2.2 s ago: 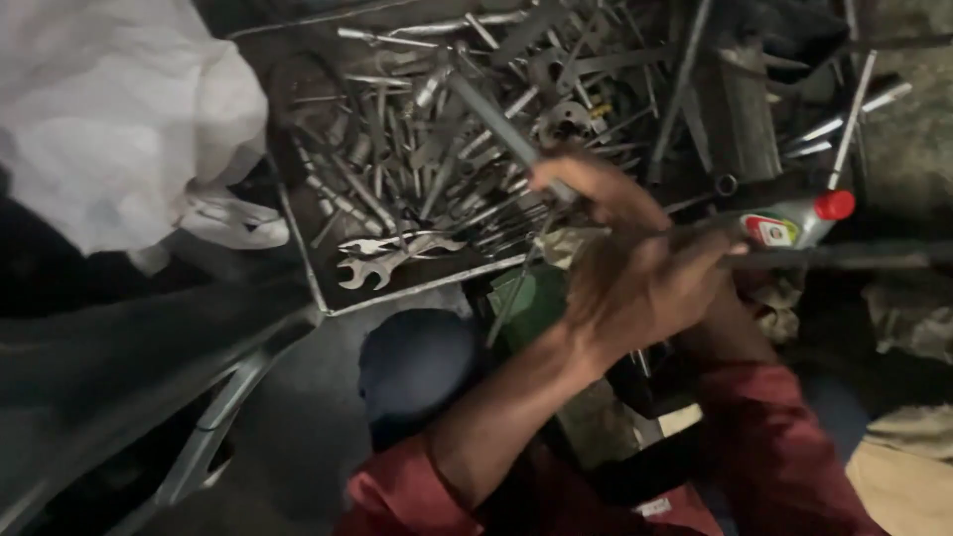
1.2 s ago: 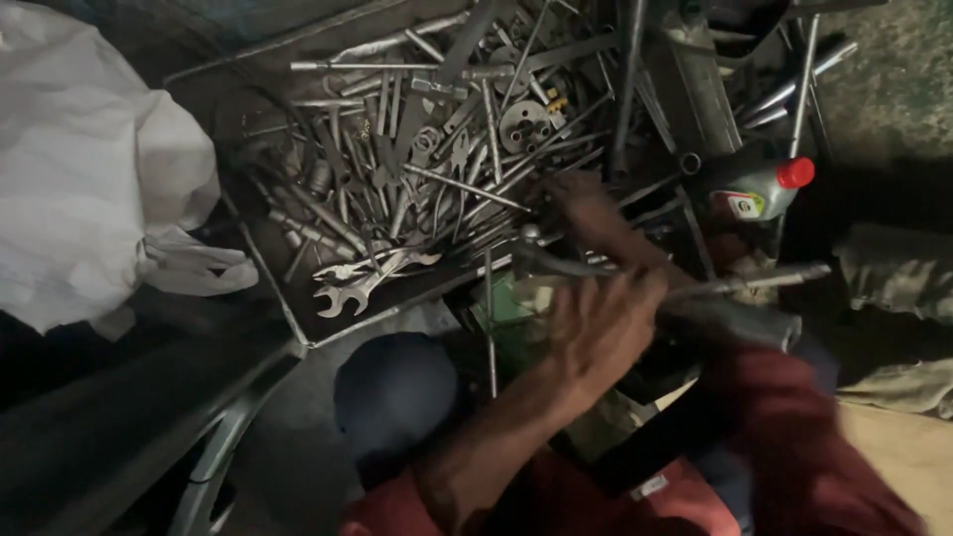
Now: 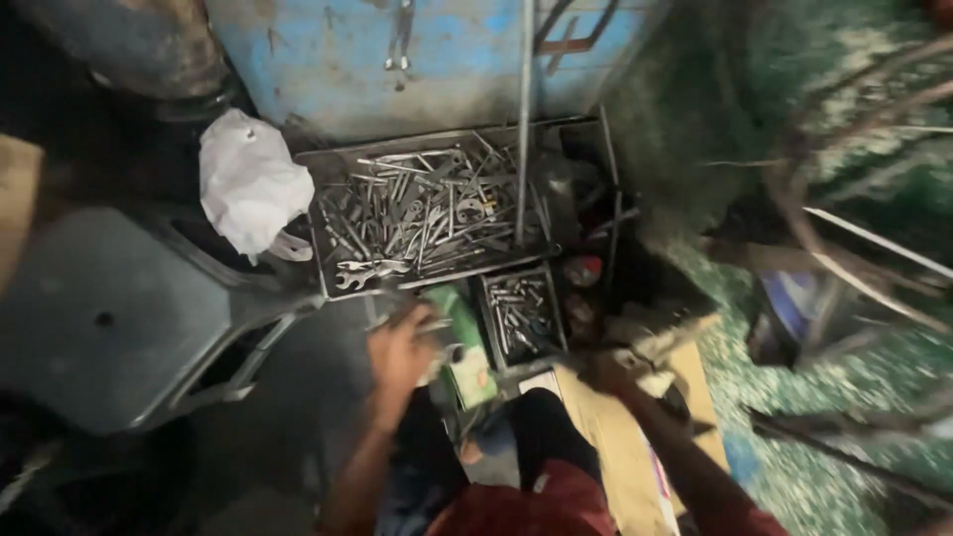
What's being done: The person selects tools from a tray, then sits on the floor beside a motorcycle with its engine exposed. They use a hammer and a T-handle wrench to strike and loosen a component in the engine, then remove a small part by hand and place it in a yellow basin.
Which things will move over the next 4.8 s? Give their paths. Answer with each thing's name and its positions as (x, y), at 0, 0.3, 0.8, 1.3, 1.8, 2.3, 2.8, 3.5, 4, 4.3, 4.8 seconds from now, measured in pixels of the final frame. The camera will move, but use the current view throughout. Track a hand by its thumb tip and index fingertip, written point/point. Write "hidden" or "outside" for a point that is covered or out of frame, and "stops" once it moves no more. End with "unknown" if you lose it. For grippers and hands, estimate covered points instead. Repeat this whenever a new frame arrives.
ball-peen hammer with steel pipe handle: (424, 337) (366, 356) (453, 373) (651, 532) outside outside outside outside outside outside outside
long T-handle socket wrench: (417, 325) (348, 334) hidden hidden hidden outside outside outside outside outside outside
long steel punch rod: (573, 362) (576, 460) outside outside outside hidden hidden hidden hidden hidden hidden
dirty beige rag: (429, 365) (332, 422) outside outside outside outside outside outside outside outside outside
left hand: (422, 333)/(430, 310) (364, 373)/(341, 361) (445, 418)/(437, 391) outside outside outside outside outside outside outside outside
right hand: (568, 369)/(577, 358) (586, 494)/(589, 490) outside outside outside outside outside outside outside outside outside

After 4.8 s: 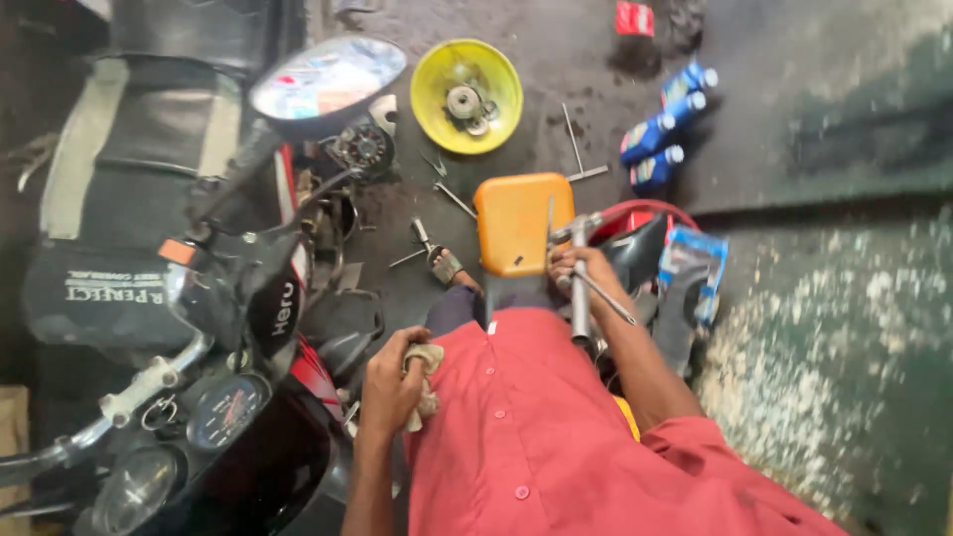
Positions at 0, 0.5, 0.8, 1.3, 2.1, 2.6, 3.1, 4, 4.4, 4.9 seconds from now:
ball-peen hammer with steel pipe handle: (579, 283) (623, 183) (604, 143) (534, 131) (538, 179) (433, 191) (429, 202) (437, 209) (447, 197) (459, 165)
long T-handle socket wrench: (593, 286) (628, 186) (626, 139) (543, 125) (519, 185) (470, 197) (431, 207) (421, 235) (405, 250) (407, 261)
dirty beige rag: (423, 380) (396, 372) (431, 375) (507, 371) (570, 374) (447, 278) (427, 273) (429, 265) stops
orange plastic stool: (526, 223) (526, 223) (526, 223) (526, 223) (526, 223) (483, 243) (479, 231) stops
left hand: (415, 358)/(423, 334) (416, 348)/(401, 339) (445, 351)/(423, 350) (505, 301)/(503, 309) (573, 312)/(579, 317) (462, 240)/(458, 242) (439, 243)/(435, 242) (423, 226)/(421, 227) (397, 242)/(401, 240) (457, 234)/(454, 243)
right hand: (564, 252)/(564, 250) (592, 164)/(591, 166) (551, 151)/(556, 145) (509, 156)/(489, 154) (545, 166)/(521, 172) (442, 185)/(428, 188) (423, 217)/(419, 217) (419, 218)/(421, 222) (425, 201)/(433, 203) (437, 169)/(445, 171)

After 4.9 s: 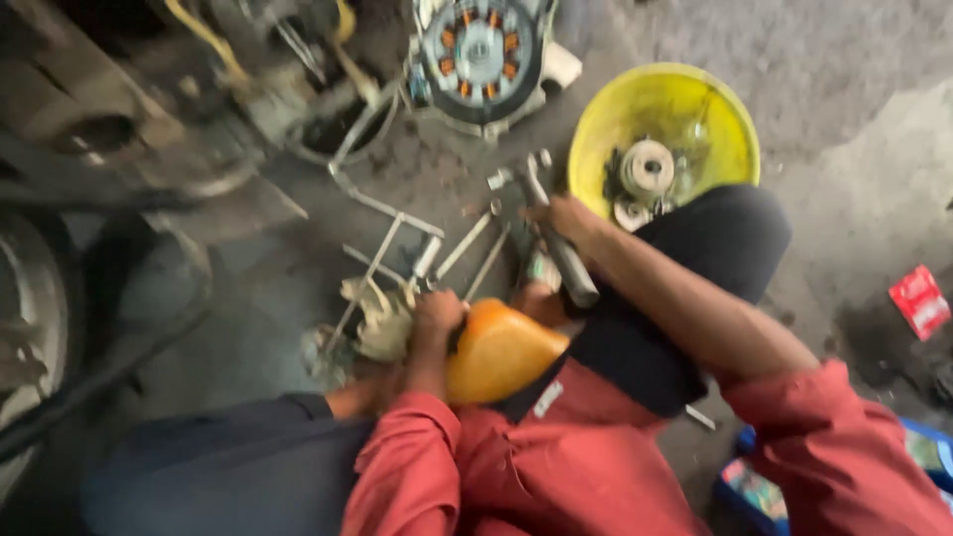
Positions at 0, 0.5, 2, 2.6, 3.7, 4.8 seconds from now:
ball-peen hammer with steel pipe handle: (554, 235) (573, 231) (551, 281) (630, 320) (549, 276) (566, 313)
long steel punch rod: (482, 270) (456, 260) (373, 116) (366, 109) (385, 118) (377, 125)
left hand: (463, 297)/(451, 300) (468, 267)/(477, 266) (418, 184)/(417, 173) (424, 178)/(409, 170) (420, 186)/(411, 169) (414, 185)/(407, 178)
right hand: (524, 212)/(530, 224) (546, 207)/(547, 215) (520, 272)/(525, 276) (563, 373)/(593, 341) (535, 322)/(518, 285) (533, 330)/(551, 332)

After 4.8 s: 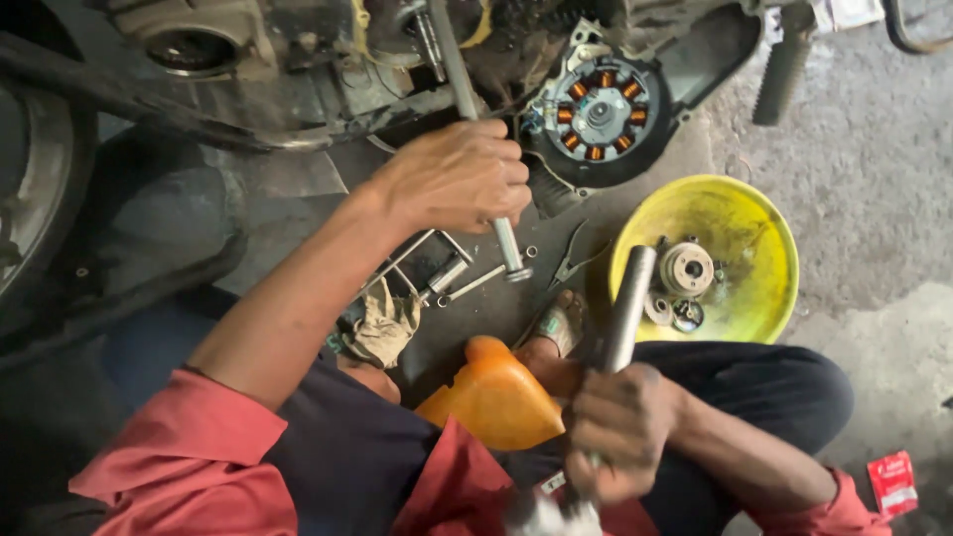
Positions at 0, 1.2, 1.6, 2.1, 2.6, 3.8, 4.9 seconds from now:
ball-peen hammer with steel pipe handle: (603, 395) (598, 341) (604, 358) (589, 338) (590, 330) (617, 326) (606, 324)
long steel punch rod: (476, 141) (485, 143) (481, 142) (475, 141) (474, 139) (466, 143) (446, 158)
left hand: (487, 209)/(484, 202) (494, 206)/(493, 195) (500, 204)/(493, 202) (492, 215)/(486, 210) (497, 207)/(491, 202) (483, 224)/(486, 214) (447, 231)/(448, 220)
right hand: (561, 398)/(583, 409) (550, 386)/(570, 347) (582, 382)/(575, 346) (545, 367)/(549, 333) (528, 389)/(547, 334) (541, 366)/(554, 316) (546, 353)/(543, 332)

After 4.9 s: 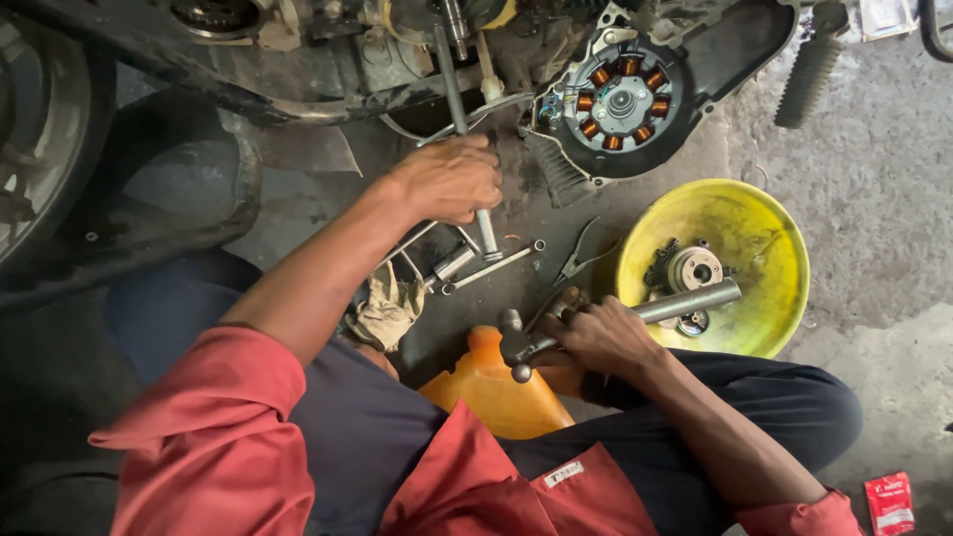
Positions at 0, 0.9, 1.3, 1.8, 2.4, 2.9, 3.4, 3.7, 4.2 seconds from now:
ball-peen hammer with steel pipe handle: (614, 319) (596, 275) (611, 284) (598, 302) (587, 303) (601, 289) (612, 316) (622, 296) (586, 274)
long steel punch rod: (465, 141) (470, 141) (483, 136) (472, 137) (470, 138) (471, 137) (483, 178) (510, 272) (322, 278)
left hand: (461, 215)/(463, 204) (474, 210)/(469, 201) (486, 205)/(484, 199) (472, 206)/(466, 202) (478, 200)/(464, 199) (480, 200)/(463, 197) (491, 224)/(479, 228) (510, 323)/(503, 324) (350, 291)/(349, 286)
right hand: (551, 343)/(549, 323) (556, 327)/(581, 288) (564, 343)/(562, 321) (559, 328)/(559, 313) (552, 336)/(557, 322) (564, 336)/(587, 318) (558, 344)/(564, 318) (573, 318)/(578, 309) (571, 302)/(557, 277)

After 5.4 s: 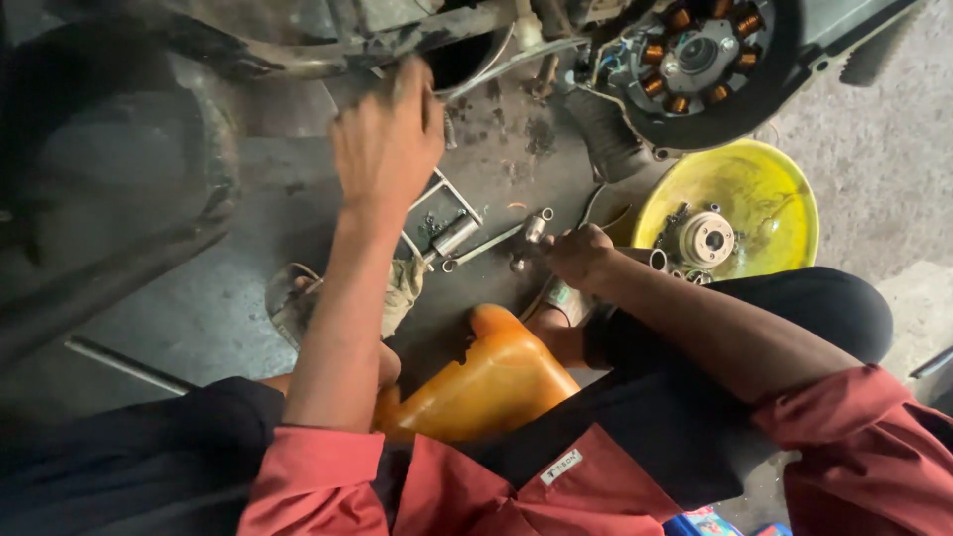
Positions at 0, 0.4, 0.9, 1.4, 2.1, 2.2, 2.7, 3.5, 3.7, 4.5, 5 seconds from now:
ball-peen hammer with steel pipe handle: (588, 253) (580, 254) (581, 246) (587, 248) (551, 245) (529, 248) (525, 295) stops
long T-handle socket wrench: (417, 201) (417, 201) (417, 201) (364, 214) (316, 274) (279, 414) hidden (679, 87) (641, 96) (654, 138) (640, 121)
right hand: (560, 263)/(554, 245) (546, 263)/(546, 257) (551, 261)/(537, 242) (569, 269)/(542, 246) (565, 259)/(546, 231) (534, 261)/(519, 229) (569, 227)/(547, 197) (666, 227)/(635, 191) (669, 230)/(635, 194) (656, 244)/(618, 206) (678, 242)/(628, 205)

